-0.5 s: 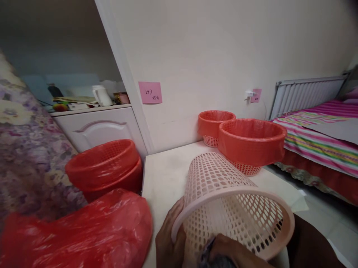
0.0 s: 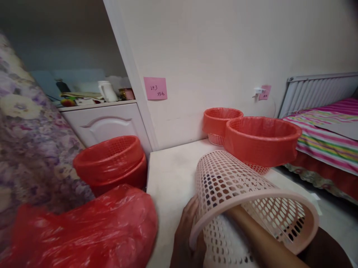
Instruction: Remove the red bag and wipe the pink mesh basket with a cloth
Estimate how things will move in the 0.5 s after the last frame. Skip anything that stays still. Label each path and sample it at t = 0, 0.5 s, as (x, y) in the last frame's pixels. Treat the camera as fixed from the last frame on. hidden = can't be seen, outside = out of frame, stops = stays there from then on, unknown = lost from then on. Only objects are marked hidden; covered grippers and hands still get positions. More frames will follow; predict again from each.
gray cloth: (226, 243) (228, 232)

